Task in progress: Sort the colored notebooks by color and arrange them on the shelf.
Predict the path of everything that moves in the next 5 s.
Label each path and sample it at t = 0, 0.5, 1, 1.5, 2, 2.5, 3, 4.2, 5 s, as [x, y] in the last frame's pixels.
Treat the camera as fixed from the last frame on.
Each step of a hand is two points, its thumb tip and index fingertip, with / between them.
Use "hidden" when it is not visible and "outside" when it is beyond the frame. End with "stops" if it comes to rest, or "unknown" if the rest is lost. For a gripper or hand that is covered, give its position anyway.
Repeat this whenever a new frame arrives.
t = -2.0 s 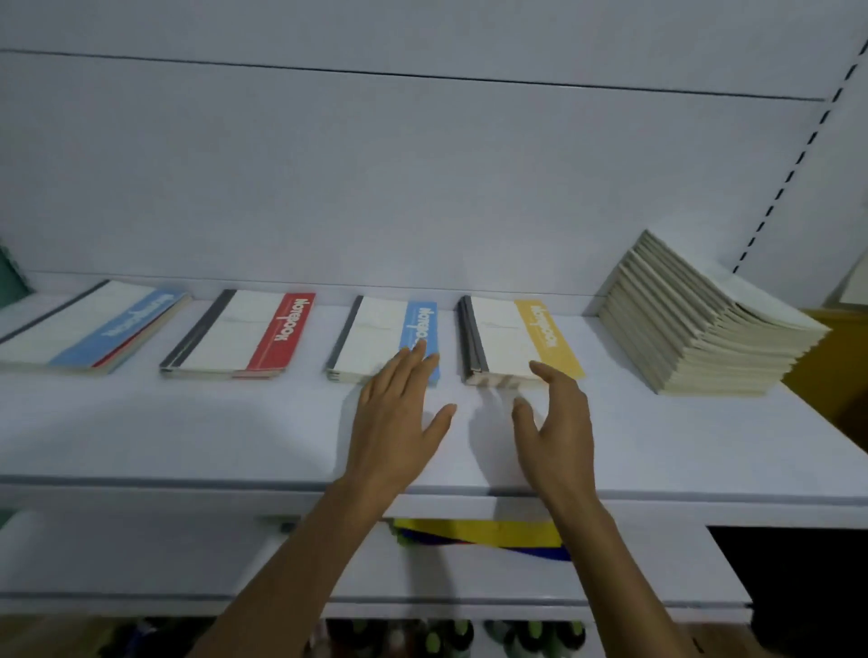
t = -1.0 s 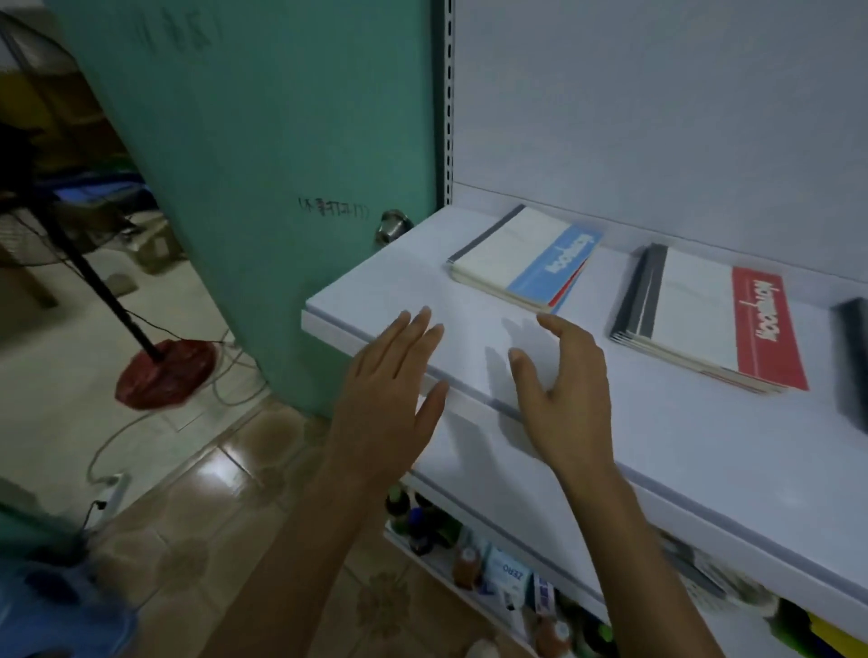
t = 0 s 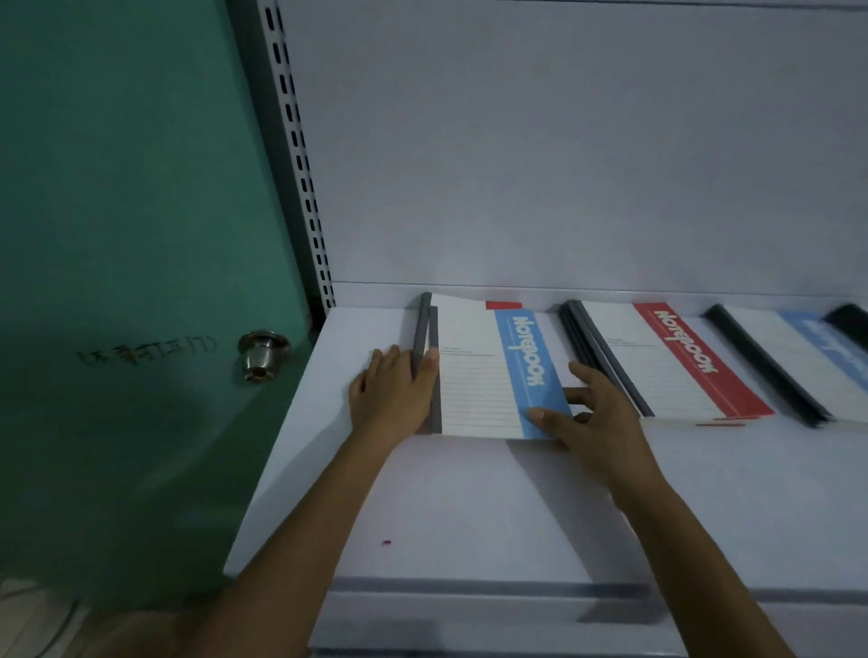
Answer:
blue-striped notebook: [495, 373] [516, 475] [692, 567] outside outside outside [825, 365] [809, 362] [809, 362]
red-striped notebook: [475, 303] [475, 303] [481, 386] outside [735, 366] [648, 357] [659, 355] stops
left hand: [429, 352]/[413, 371] [408, 373]/[398, 393] [425, 452]/[424, 430] outside [754, 409]/[712, 387] [631, 369]/[596, 345] [732, 376]/[701, 346] [780, 416]/[712, 385] outside
right hand: [526, 407]/[568, 357] [560, 533]/[590, 496] outside outside outside outside outside [867, 434]/[841, 384] outside

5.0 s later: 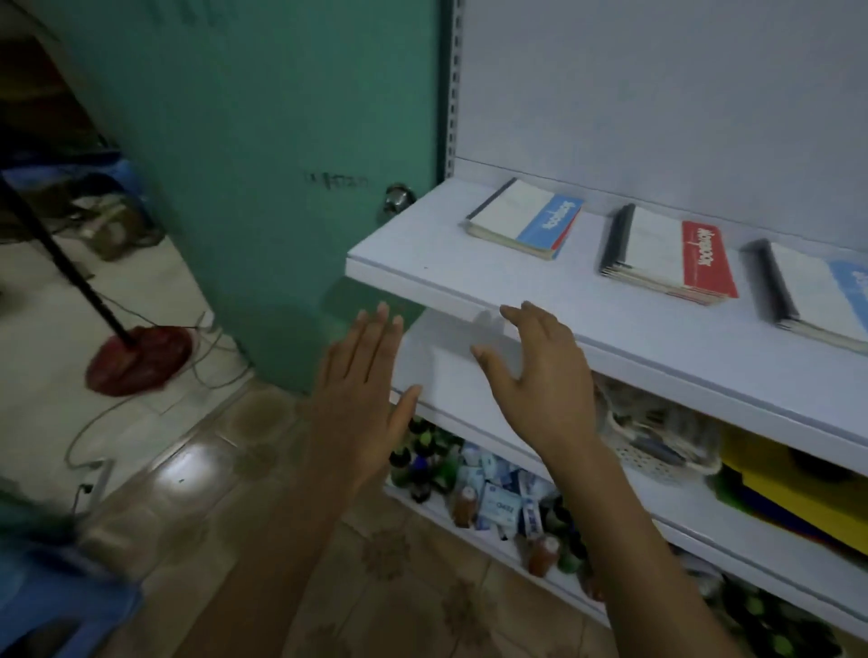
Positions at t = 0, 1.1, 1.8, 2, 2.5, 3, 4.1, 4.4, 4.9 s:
blue-striped notebook: [526, 217] [526, 217] [519, 252] [493, 261] [510, 271] [524, 267] [564, 280] [633, 341] [786, 329]
red-striped notebook: hidden hidden [539, 222] [522, 224] [505, 215] [520, 228] [539, 240] [591, 269] [727, 254]
left hand: [415, 382]/[392, 321] [478, 216]/[468, 175] [520, 223]/[515, 190] [501, 224]/[503, 184] [462, 199]/[461, 196] [484, 209]/[478, 208] [503, 217]/[508, 220] [563, 260]/[566, 253] [694, 243]/[696, 237]
right hand: [478, 343]/[503, 313] [541, 219]/[584, 228] [523, 269]/[592, 272] [502, 287]/[531, 287] [533, 297]/[554, 303] [554, 285]/[576, 291] [596, 306]/[624, 313] [678, 375]/[709, 383] [844, 374]/outside

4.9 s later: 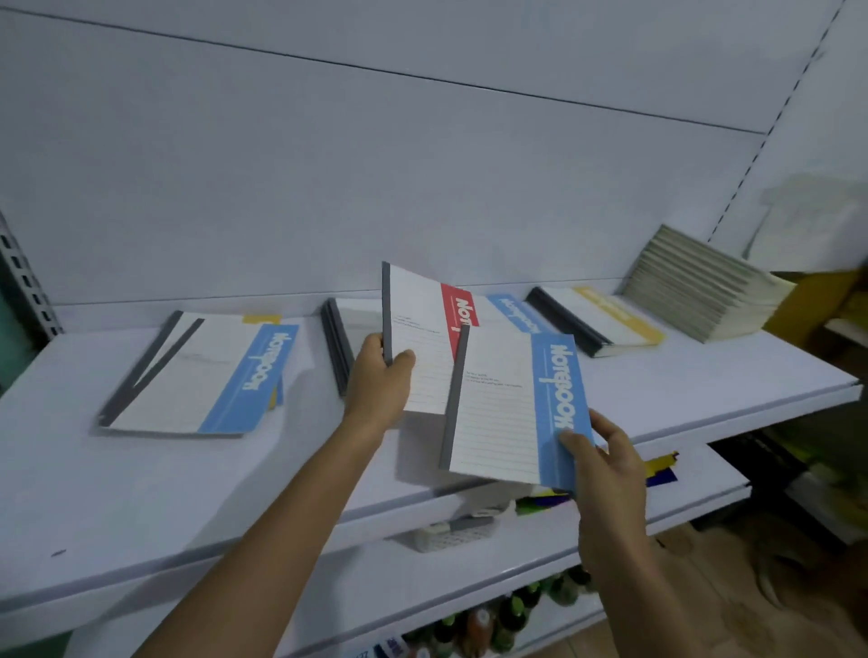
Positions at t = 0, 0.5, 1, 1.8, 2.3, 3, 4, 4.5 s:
blue-striped notebook: [515, 406] [524, 338] [504, 330] [502, 335] [515, 328] stops
red-striped notebook: [431, 339] [409, 346] [407, 337] [402, 334] [394, 338] stops
blue-striped notebook: [203, 377] [203, 377] [203, 377] [203, 377] [203, 377] [203, 377] [276, 393] [267, 384]
yellow-striped notebook: [251, 320] [251, 320] [251, 320] [251, 320] [251, 320] [251, 320] [251, 320] [127, 327]
left hand: [406, 347]/[403, 338] [374, 345]/[351, 307] [460, 365]/[435, 369] [460, 365]/[429, 357] [468, 364]/[429, 357] [347, 376]/[325, 351] [169, 388]/[105, 369] [50, 363]/[28, 353]
right hand: [567, 427]/[581, 407] [566, 344]/[578, 327] [540, 331]/[547, 313] [531, 348]/[529, 340] [528, 346]/[526, 338] [383, 390]/[377, 397] [286, 404]/[294, 402] [285, 396]/[293, 392]

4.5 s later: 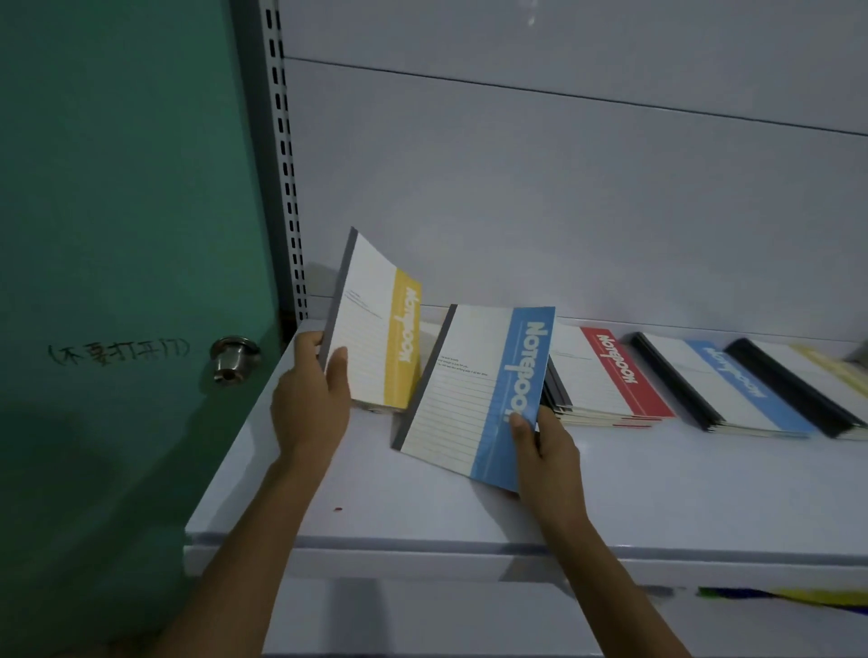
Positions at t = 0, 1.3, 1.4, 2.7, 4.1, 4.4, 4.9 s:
blue-striped notebook: [479, 393] outside outside [715, 381] stops
yellow-striped notebook: [373, 323] [741, 407] [735, 382] outside [837, 386] stops
left hand: [341, 347]/[324, 335] [817, 470]/[799, 463] [792, 429]/[793, 425] outside outside outside/[789, 493] outside/[519, 608]
right hand: [513, 412]/[515, 408] outside outside outside outside [849, 509]/[814, 466] [586, 593]/[562, 538]

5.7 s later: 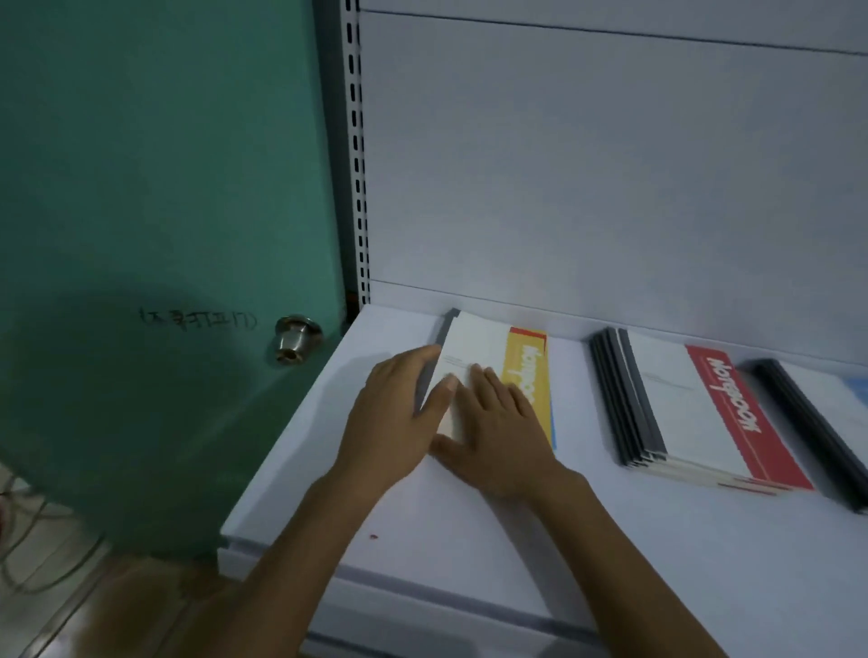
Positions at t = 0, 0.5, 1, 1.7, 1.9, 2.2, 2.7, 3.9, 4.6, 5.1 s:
yellow-striped notebook: [494, 380] [476, 491] [507, 524] outside outside outside [795, 389] outside outside outside
red-striped notebook: [526, 332] [526, 332] [469, 351] [769, 496] [769, 440] [710, 388] [701, 405] stops
left hand: [452, 376]/[441, 340] [456, 374]/[419, 337] [418, 382]/[402, 348] [723, 523]/[721, 477] [730, 463]/[715, 406] [659, 377]/[641, 334] [709, 371]/[699, 356] outside outside outside/[760, 635]
right hand: [425, 434]/[454, 366] [347, 580]/[450, 455] [458, 599]/[454, 503] outside outside outside [831, 466]/outside outside outside outside/[862, 633]

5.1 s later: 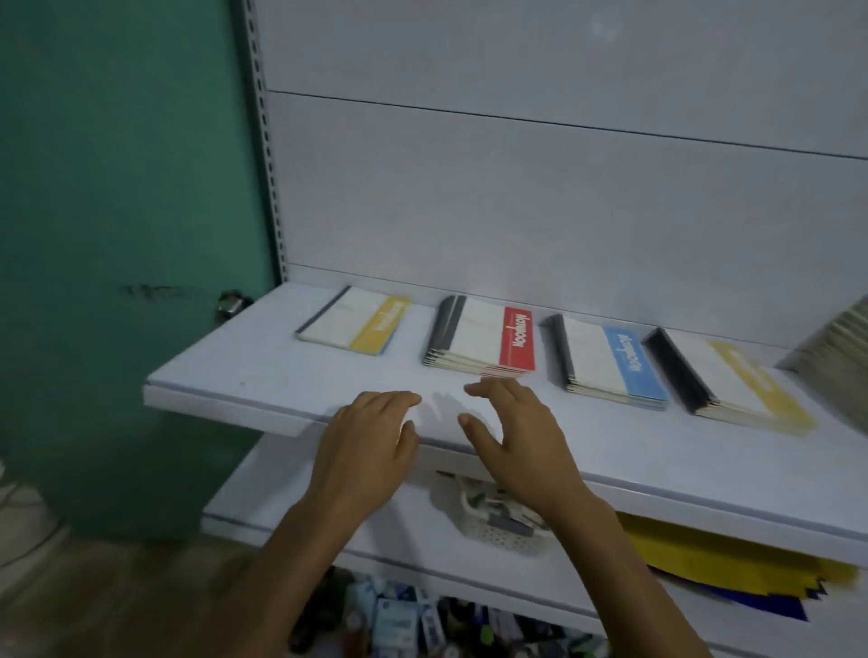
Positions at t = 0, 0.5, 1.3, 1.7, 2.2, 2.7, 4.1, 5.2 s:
yellow-striped notebook: [355, 320] [355, 320] [386, 333] [365, 374] [343, 407] [376, 368] [385, 406] [590, 414]
blue-striped notebook: hidden hidden hidden [356, 306] [299, 323] [306, 314] [284, 294] [506, 336]
red-striped notebook: hidden hidden hidden hidden hidden [279, 365] [369, 320] [369, 320]
left hand: [410, 419]/[419, 391] [308, 356]/[310, 339] [328, 304]/[328, 308] [331, 315]/[322, 301] [275, 334]/[270, 316] [267, 311]/[271, 305] [260, 308]/[263, 285] [481, 353]/[474, 332]
right hand: [459, 409]/[462, 384] [325, 333]/[336, 309] [321, 316]/[359, 312] [256, 365]/[340, 339] [207, 403]/[312, 368] [310, 387]/[325, 359] [334, 446]/[318, 390] [606, 466]/[574, 403]

